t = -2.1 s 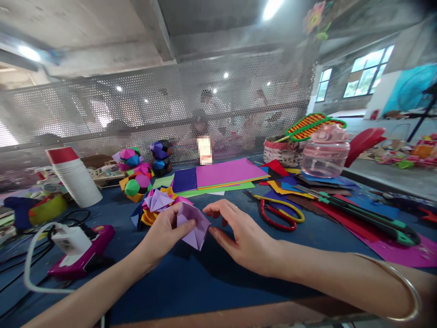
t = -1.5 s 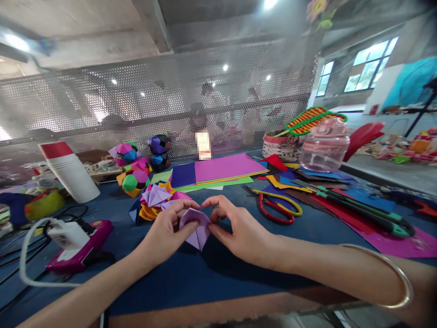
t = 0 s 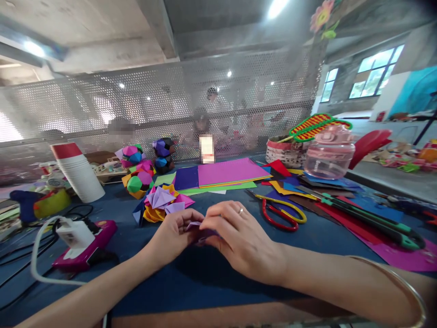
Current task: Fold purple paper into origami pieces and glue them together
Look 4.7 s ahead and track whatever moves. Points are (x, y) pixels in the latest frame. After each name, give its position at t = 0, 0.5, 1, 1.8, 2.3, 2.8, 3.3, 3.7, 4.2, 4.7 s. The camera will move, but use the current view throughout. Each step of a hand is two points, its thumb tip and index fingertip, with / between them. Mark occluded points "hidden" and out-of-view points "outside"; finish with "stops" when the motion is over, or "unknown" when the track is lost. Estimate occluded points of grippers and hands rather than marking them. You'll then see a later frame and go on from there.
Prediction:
light purple origami piece: (200, 231) (202, 232) (202, 233) (202, 232) (198, 225) (198, 230) (200, 243) (206, 216) (206, 216) (200, 227)
left hand: (207, 233)/(207, 225) (202, 231)/(209, 214) (199, 236)/(205, 213) (202, 233)/(207, 245) (198, 226)/(202, 240) (199, 231)/(201, 242) (192, 243)/(204, 243) (197, 219)/(195, 232) (196, 218)/(192, 234) (204, 228)/(203, 235)
right hand: (210, 235)/(203, 228) (213, 233)/(203, 209) (213, 235)/(204, 226) (207, 241)/(220, 255) (205, 231)/(213, 251) (205, 242)/(221, 255) (207, 244)/(220, 255) (212, 219)/(222, 239) (211, 219)/(220, 242) (206, 233)/(215, 252)

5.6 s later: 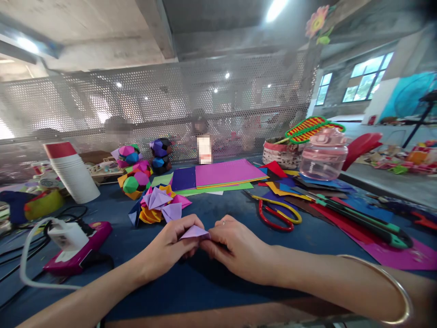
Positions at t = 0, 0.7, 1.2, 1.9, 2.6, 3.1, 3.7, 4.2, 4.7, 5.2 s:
light purple origami piece: (195, 233) (201, 234) (197, 234) (200, 238) (205, 241) (206, 240) (198, 234) (196, 235) (201, 227) (200, 224)
left hand: (203, 236)/(202, 241) (193, 235)/(214, 224) (197, 232)/(207, 228) (198, 229)/(205, 222) (198, 232)/(199, 239) (197, 234)/(195, 243) (194, 228)/(190, 246) (194, 230)/(191, 251) (200, 221)/(194, 238) (200, 224)/(199, 241)
right hand: (203, 244)/(210, 256) (213, 243)/(226, 250) (204, 242)/(207, 249) (214, 231)/(214, 235) (210, 234)/(209, 233) (211, 233)/(214, 237) (207, 231)/(208, 238) (208, 239)/(205, 244) (214, 223)/(207, 216) (202, 227)/(209, 244)

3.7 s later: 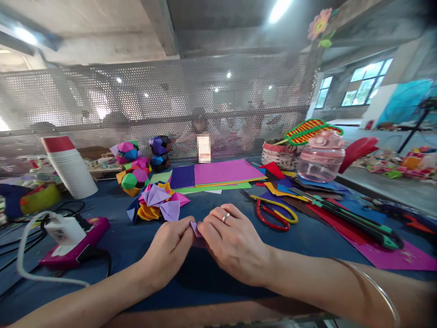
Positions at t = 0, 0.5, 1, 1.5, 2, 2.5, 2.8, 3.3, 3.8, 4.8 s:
light purple origami piece: (196, 231) (195, 232) (200, 224) (198, 222) (198, 226) (199, 225) (201, 217) (212, 220) (219, 274) (204, 227)
left hand: (192, 225)/(187, 243) (192, 227)/(188, 247) (199, 219)/(192, 234) (198, 221)/(197, 238) (197, 221)/(195, 236) (200, 220)/(191, 234) (191, 206)/(195, 222) (200, 215)/(200, 220) (199, 211)/(198, 217) (205, 231)/(208, 220)
right hand: (205, 228)/(206, 235) (205, 236)/(203, 241) (212, 220)/(205, 213) (200, 224)/(206, 241) (200, 224)/(206, 240) (203, 221)/(199, 227) (206, 209)/(200, 212) (210, 219)/(203, 221) (197, 268)/(206, 247) (210, 224)/(203, 220)

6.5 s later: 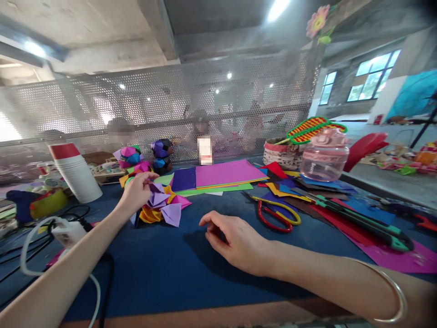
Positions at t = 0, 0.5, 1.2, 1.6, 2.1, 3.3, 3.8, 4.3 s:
light purple origami piece: (156, 188) (180, 188) stops
red and yellow scissors: (274, 212) (274, 212) (274, 212) (272, 210) (271, 210) (248, 181) (260, 181) (260, 181)
green and black utility knife: (364, 224) (364, 224) (364, 224) (364, 224) (364, 224) (364, 224) (364, 224) (344, 215)
left hand: (147, 189)/(158, 178) (181, 204)/(194, 203) (197, 231)/(209, 237) (194, 232)/(210, 237) (193, 230)/(209, 237) (159, 194)/(142, 178) unknown
right hand: (210, 235)/(201, 228) (215, 213)/(209, 209) (218, 220)/(211, 221) (280, 206)/(281, 212) (279, 213)/(270, 205) (248, 191)/(245, 187) (247, 198)/(242, 191) (353, 203)/(343, 200)

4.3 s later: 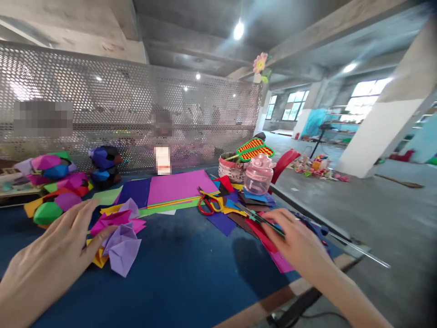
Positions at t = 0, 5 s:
green and black utility knife: (266, 223) (276, 229)
dark blue hot glue gun: (313, 228) (315, 210)
right hand: (267, 224)/(262, 220) (298, 224)/(307, 222)

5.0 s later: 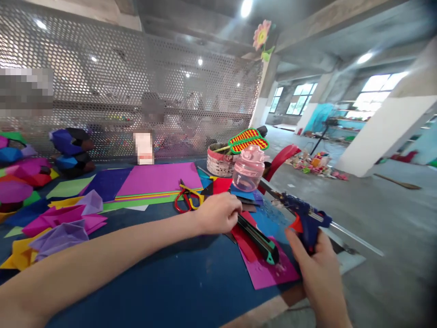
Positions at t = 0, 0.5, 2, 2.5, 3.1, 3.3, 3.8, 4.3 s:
dark blue hot glue gun: (305, 217) (270, 220) (290, 211) (226, 210) (218, 206) stops
small magenta paper with glue spots: (270, 266) (268, 277) (161, 245) (172, 250) (167, 250) (172, 244) (174, 238) (172, 235)
left hand: (235, 215)/(238, 216) (275, 319)/(255, 276) (126, 268)/(138, 263) (150, 278)/(158, 269) (143, 278)/(160, 269) (167, 259)/(170, 247) (179, 247)/(172, 233) (180, 254)/(185, 227)
right hand: (284, 231)/(295, 229) (258, 244)/(273, 223) (273, 220)/(288, 219) (220, 226)/(226, 216) (212, 221)/(217, 212) stops

